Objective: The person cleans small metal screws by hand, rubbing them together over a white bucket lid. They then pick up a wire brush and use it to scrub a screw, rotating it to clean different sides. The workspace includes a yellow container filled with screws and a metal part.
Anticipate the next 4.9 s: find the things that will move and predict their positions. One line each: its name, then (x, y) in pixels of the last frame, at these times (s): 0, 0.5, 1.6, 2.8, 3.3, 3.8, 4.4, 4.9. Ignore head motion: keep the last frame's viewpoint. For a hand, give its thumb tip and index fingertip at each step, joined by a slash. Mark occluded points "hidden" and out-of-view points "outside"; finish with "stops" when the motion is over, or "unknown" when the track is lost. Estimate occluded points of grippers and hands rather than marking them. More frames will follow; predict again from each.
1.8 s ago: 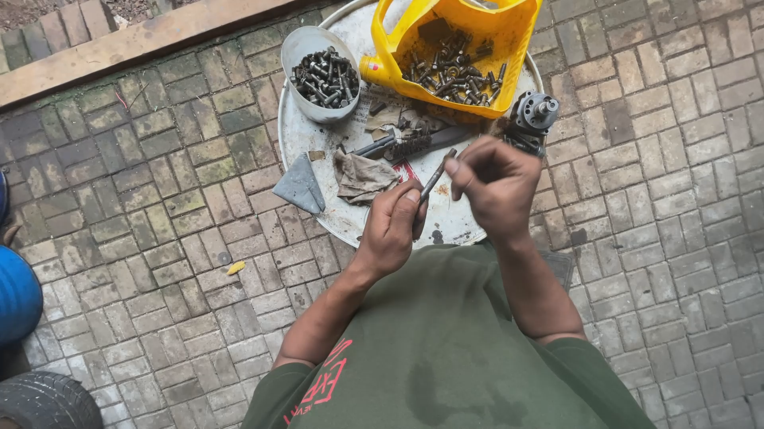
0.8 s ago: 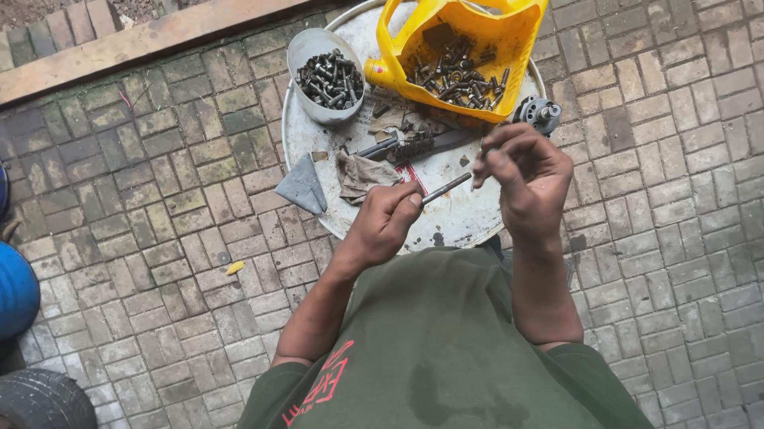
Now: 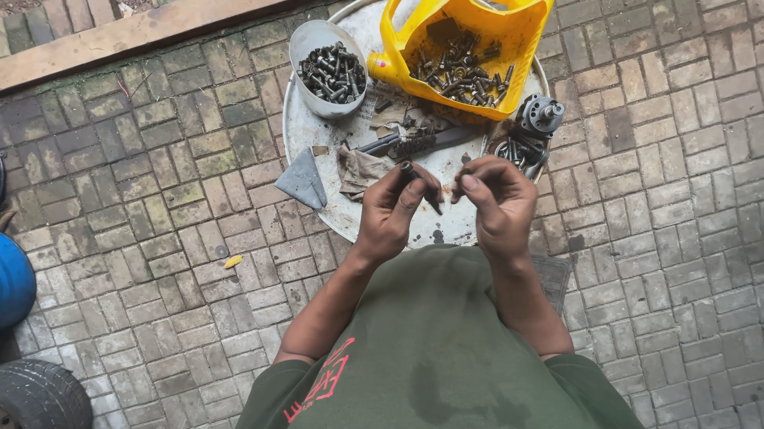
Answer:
long dark metal bolt: (420, 187) (436, 194) (431, 209) (430, 194) (427, 190) (437, 188) stops
left hand: (422, 181)/(438, 189) (436, 199)/(441, 221) (428, 212)/(442, 214) (431, 197)/(430, 197) (429, 189)/(425, 188) (435, 189)/(440, 193) (439, 198)/(454, 188) (435, 195)/(450, 182)
right hand: (471, 175)/(474, 184) (442, 199)/(456, 205) (438, 207)/(443, 196) (444, 180)/(439, 179) (437, 177)/(437, 173) (474, 165)/(461, 173) (459, 185)/(450, 175) (452, 179)/(441, 177)

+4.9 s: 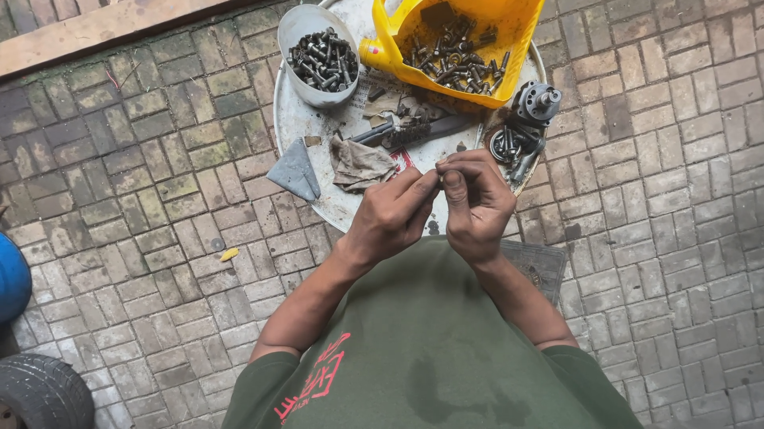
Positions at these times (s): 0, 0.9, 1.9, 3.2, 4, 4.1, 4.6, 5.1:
long dark metal bolt: (431, 184) (440, 182) (447, 197) (408, 178) (416, 199) (415, 196) (416, 191) (411, 181)
left hand: (432, 186)/(448, 173) (439, 187)/(450, 174) (441, 202)/(447, 211) (428, 188)/(431, 173) (438, 201)/(437, 194) (436, 200)/(435, 194) (437, 194)/(434, 183) (429, 184)/(426, 182)
right hand: (450, 170)/(438, 167) (468, 151)/(452, 164) (456, 208)/(445, 181) (442, 179)/(439, 172) (445, 179)/(445, 180) (443, 180)/(444, 184) (443, 194)/(442, 184) (436, 184)/(433, 183)

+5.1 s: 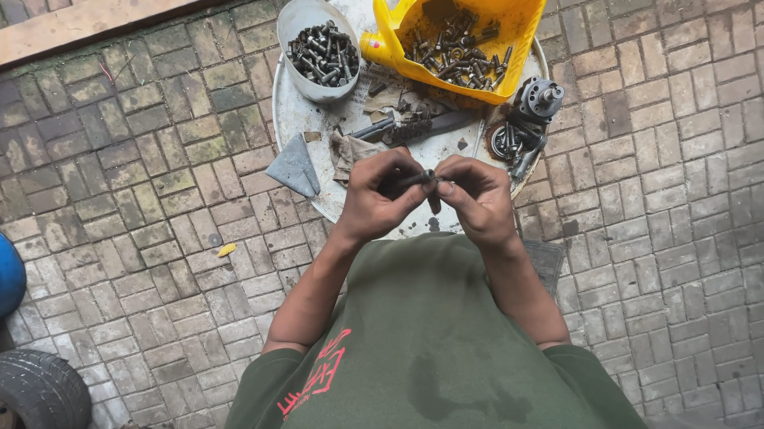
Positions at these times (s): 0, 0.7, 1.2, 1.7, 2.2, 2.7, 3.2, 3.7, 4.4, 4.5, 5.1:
long dark metal bolt: (413, 180) (403, 163) (409, 164) (410, 165) (409, 166) (408, 167) (408, 165) (411, 167) (411, 169) (408, 168) (403, 165)
left hand: (432, 184)/(429, 181) (409, 163)/(406, 161) (411, 162)/(406, 162) (410, 164)/(408, 167) (407, 163)/(405, 167) (410, 166)/(403, 173) (409, 165)/(403, 171) (410, 167)/(407, 166) (410, 168)/(403, 174) (409, 168)/(402, 174) (401, 169)/(395, 163)
right hand: (439, 184)/(435, 182) (432, 163)/(430, 161) (421, 162)/(418, 154) (419, 160)/(417, 159) (418, 165)/(416, 164) (413, 159)/(414, 159) (414, 156)/(415, 157) (420, 162)/(417, 162) (416, 163)/(417, 163) (414, 162)/(414, 163) (414, 163)/(409, 162)

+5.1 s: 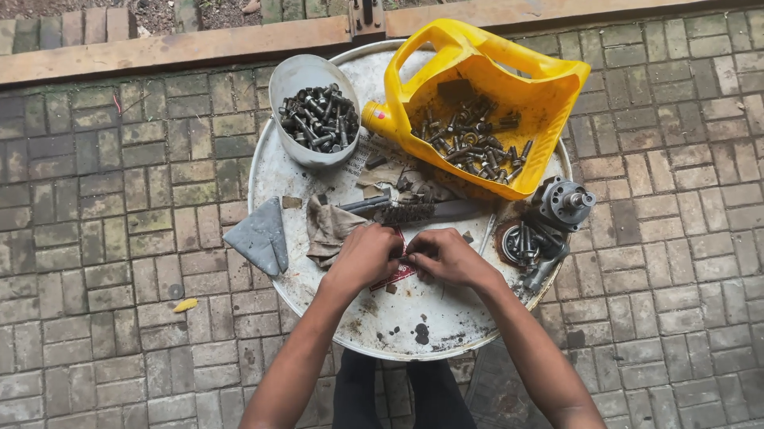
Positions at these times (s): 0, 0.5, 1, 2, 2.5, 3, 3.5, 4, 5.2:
long dark metal bolt: (400, 259) (409, 264) (413, 264) (422, 271) stops
left hand: (397, 262)/(390, 254) (404, 271)/(401, 263) (409, 267)/(409, 261) (414, 275)/(418, 271) (415, 271)/(415, 266) (416, 271)/(415, 268) (414, 271)/(417, 266) (414, 272)/(415, 267) (412, 266)/(415, 266)
right hand: (414, 260)/(408, 258) (419, 264)/(414, 260) (426, 259)/(422, 256) (433, 269)/(430, 267) (433, 262)/(430, 260) stops

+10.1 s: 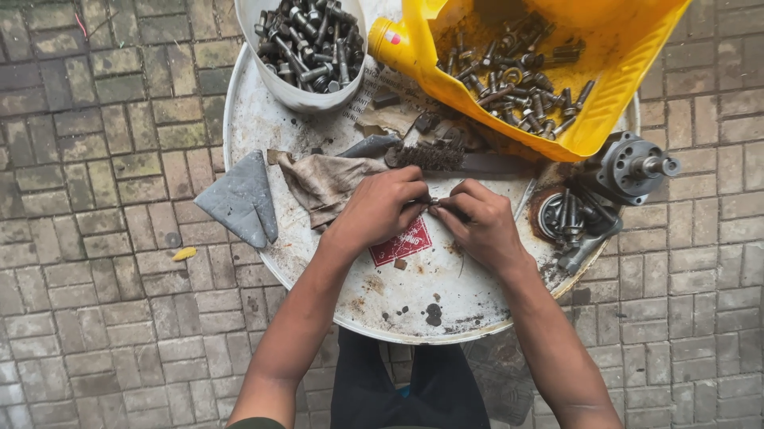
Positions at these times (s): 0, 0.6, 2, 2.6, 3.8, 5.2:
long dark metal bolt: (425, 203) (428, 189) (427, 158) (428, 162) (417, 186) (420, 179)
left hand: (418, 206)/(416, 201) (419, 191)/(419, 187) (410, 159)/(412, 158) (417, 169)/(416, 164) (414, 192)/(404, 188) (418, 185)/(407, 186)
right hand: (439, 206)/(441, 203) (438, 194)/(432, 188) (441, 160)/(434, 158) (439, 166)/(432, 165) (432, 186)/(428, 182) (430, 178)/(431, 175)

